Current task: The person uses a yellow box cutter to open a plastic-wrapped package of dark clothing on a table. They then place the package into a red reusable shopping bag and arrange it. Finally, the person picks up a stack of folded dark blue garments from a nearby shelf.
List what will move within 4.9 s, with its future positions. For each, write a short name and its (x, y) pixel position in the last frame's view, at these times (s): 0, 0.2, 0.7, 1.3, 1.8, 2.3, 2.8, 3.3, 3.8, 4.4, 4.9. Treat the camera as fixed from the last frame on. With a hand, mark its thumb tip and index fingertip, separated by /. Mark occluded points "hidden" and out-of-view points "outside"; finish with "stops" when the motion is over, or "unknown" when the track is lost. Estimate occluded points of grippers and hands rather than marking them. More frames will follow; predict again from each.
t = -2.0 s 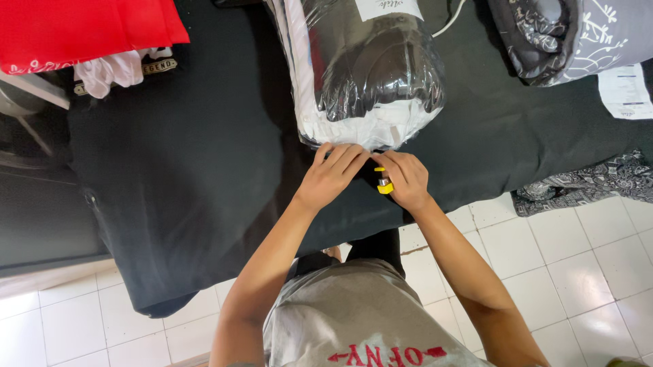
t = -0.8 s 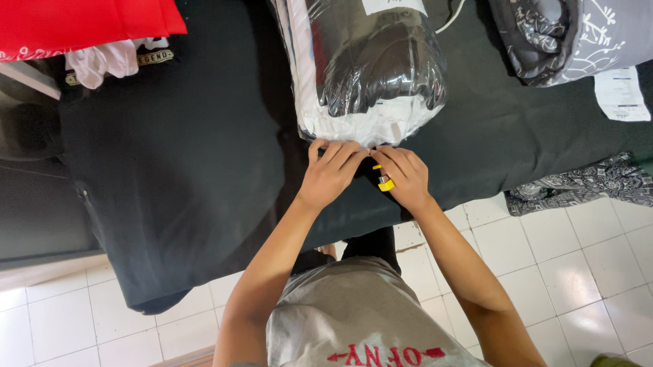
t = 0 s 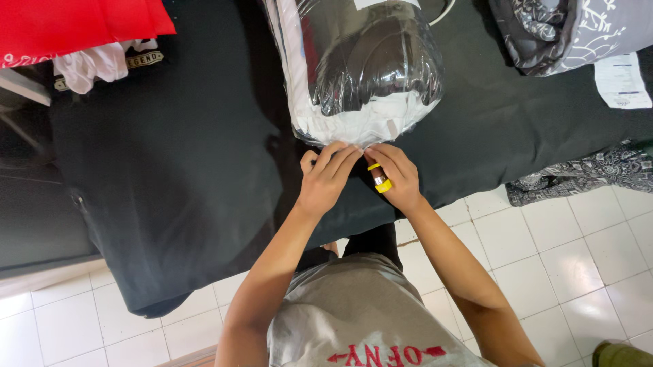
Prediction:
yellow stapler: (380, 177) (380, 177) (379, 171) (381, 164) (378, 155) (383, 185) (382, 170) (376, 159) (377, 160) (378, 185) (372, 170)
left hand: (350, 162)/(355, 149) (355, 155)/(357, 149) (352, 151)/(349, 151) (353, 158)/(351, 152) (345, 159)/(349, 149) (353, 154)/(356, 150) (347, 159)/(355, 148) (347, 164)/(357, 147) (344, 151)/(349, 145) (349, 143)/(348, 142) (348, 144)/(349, 142)
right hand: (368, 158)/(371, 150) (367, 159)/(369, 148) (374, 160)/(365, 146) (370, 159)/(369, 147) (379, 159)/(369, 145) (370, 167)/(371, 154) (373, 154)/(367, 143) (375, 156)/(367, 138) (373, 155)/(368, 141) (392, 155)/(360, 167) (376, 139)/(359, 154)

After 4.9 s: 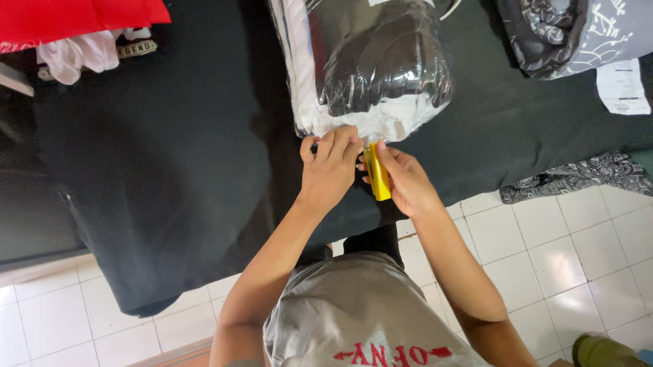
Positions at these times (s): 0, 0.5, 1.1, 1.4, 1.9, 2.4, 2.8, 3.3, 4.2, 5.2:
yellow stapler: (377, 172) (383, 165) (381, 165) (376, 169) (369, 171) (376, 174) (390, 186) (423, 162) (423, 156) (406, 168)
left hand: (354, 146)/(355, 144) (354, 148)/(353, 142) (347, 153)/(349, 140) (346, 150)/(348, 141) (346, 154)/(346, 143) (342, 158)/(347, 143) (360, 159)/(346, 148) (365, 157)/(382, 137) (376, 154)/(385, 141) (373, 151)/(381, 144)
right hand: (382, 141)/(363, 155) (376, 133)/(366, 152) (386, 133)/(363, 150) (381, 137)/(360, 155) (376, 140)/(364, 150) (396, 147)/(367, 152) (407, 158)/(381, 163) (402, 146)/(411, 141) (398, 146)/(411, 134) (406, 152)/(394, 146)

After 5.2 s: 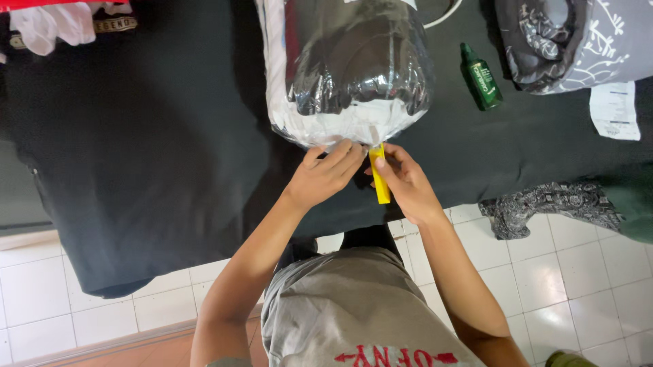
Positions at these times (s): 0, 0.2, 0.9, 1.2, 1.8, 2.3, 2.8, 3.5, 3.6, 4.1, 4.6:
yellow stapler: (380, 174) (373, 174) (369, 170) (371, 168) (362, 175) (371, 171) (376, 173) (360, 192) (358, 187) (354, 171) (353, 171)
left hand: (347, 154)/(355, 148) (352, 155)/(352, 154) (344, 158)/(354, 146) (343, 156)/(355, 144) (331, 147)/(343, 135) (326, 151)/(342, 140) (332, 151)/(343, 138) (343, 148)/(340, 146) (340, 150)/(340, 148) (333, 153)/(336, 150) (333, 153)/(338, 148)
right hand: (380, 159)/(371, 151) (371, 159)/(367, 150) (369, 156)/(367, 147) (369, 151)/(367, 149) (364, 167)/(363, 152) (355, 146)/(357, 153) (360, 149)/(358, 154) (370, 164)/(352, 158) (369, 164)/(351, 158) (357, 156)/(360, 150) (359, 151)/(358, 149)

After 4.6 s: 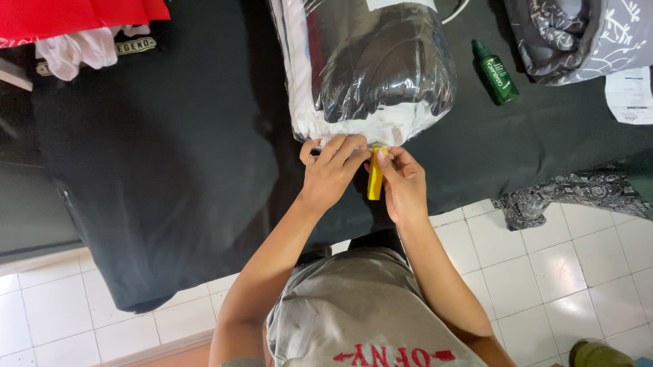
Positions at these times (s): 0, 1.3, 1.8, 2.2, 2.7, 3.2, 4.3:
yellow stapler: (377, 173) (437, 143) stops
plastic-wrapped package of folded clothes: (368, 64) (353, 21) stops
red reusable shopping bag: (80, 15) (80, 15) (80, 15) (80, 15) outside (136, 97) (142, 99)
left hand: (358, 157)/(363, 152) (365, 151)/(319, 108) (339, 132)/(314, 86) (168, 139)/(133, 111) outside (9, 123)/(24, 96) (64, 198)/(53, 179)
right hand: (382, 153)/(381, 151) (467, 129)/(498, 100) (377, 111)/(408, 57) (188, 130)/(168, 81) outside (206, 207)/(200, 174) (151, 79)/(123, 26)

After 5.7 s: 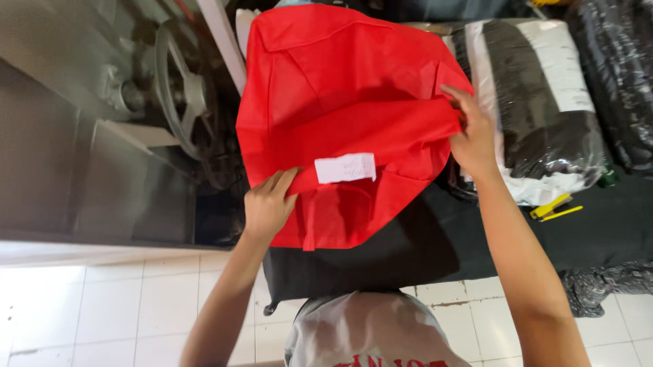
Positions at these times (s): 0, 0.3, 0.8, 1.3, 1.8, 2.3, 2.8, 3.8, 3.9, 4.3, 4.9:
plastic-wrapped package of folded clothes: (531, 110) (531, 110) (531, 110) (518, 113) (514, 140) (502, 220) (502, 219) (502, 219) (502, 221) (464, 215) (461, 212)
red reusable shopping bag: (349, 122) (335, 123) (339, 114) (339, 114) (339, 114) (339, 114) (334, 134) (412, 77) stops
left hand: (296, 195)/(296, 168) (292, 163)/(285, 141) (390, 178)/(373, 134) (498, 137)/(484, 114) (486, 141)/(452, 127) (447, 240)/(448, 217) (310, 189)/(297, 176) (460, 282)/(404, 251) (462, 286)/(412, 254) (371, 184)/(386, 183) (405, 157)/(383, 121)
right hand: (453, 127)/(443, 88) (424, 101)/(432, 58) (617, 95)/(631, 76) (580, 88)/(526, 103) (591, 119)/(536, 130) (578, 213)/(542, 207) (399, 230)/(408, 187) (534, 125)/(511, 99) (518, 141)/(502, 124) (529, 198)/(518, 198) (490, 125)/(526, 70)

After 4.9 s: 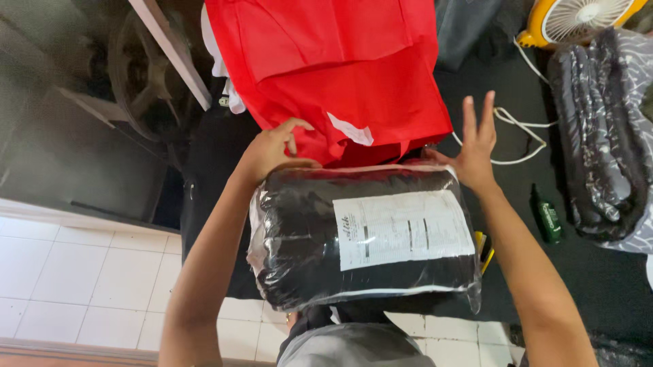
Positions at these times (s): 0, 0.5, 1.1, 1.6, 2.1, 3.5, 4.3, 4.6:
plastic-wrapped package of folded clothes: (363, 236) (363, 236) (363, 236) (363, 236) (363, 236) (366, 237) (357, 227) (371, 204)
red reusable shopping bag: (329, 73) (334, 62) (333, 65) (333, 76) (354, 90) (325, 98) (306, 90) (304, 71)
left hand: (317, 170)/(307, 130) (369, 158)/(329, 96) (274, 124)/(273, 116) (266, 125)/(265, 120) (274, 163)/(260, 165) (242, 193)/(240, 174) (247, 172)/(245, 155) (265, 183)/(263, 172)
right hand: (428, 155)/(463, 104) (443, 44)/(441, 50) (455, 117)/(468, 77) (451, 124)/(446, 125) (471, 162)/(461, 175) (365, 295)/(371, 251) (299, 290)/(287, 265) (302, 255)/(296, 209)

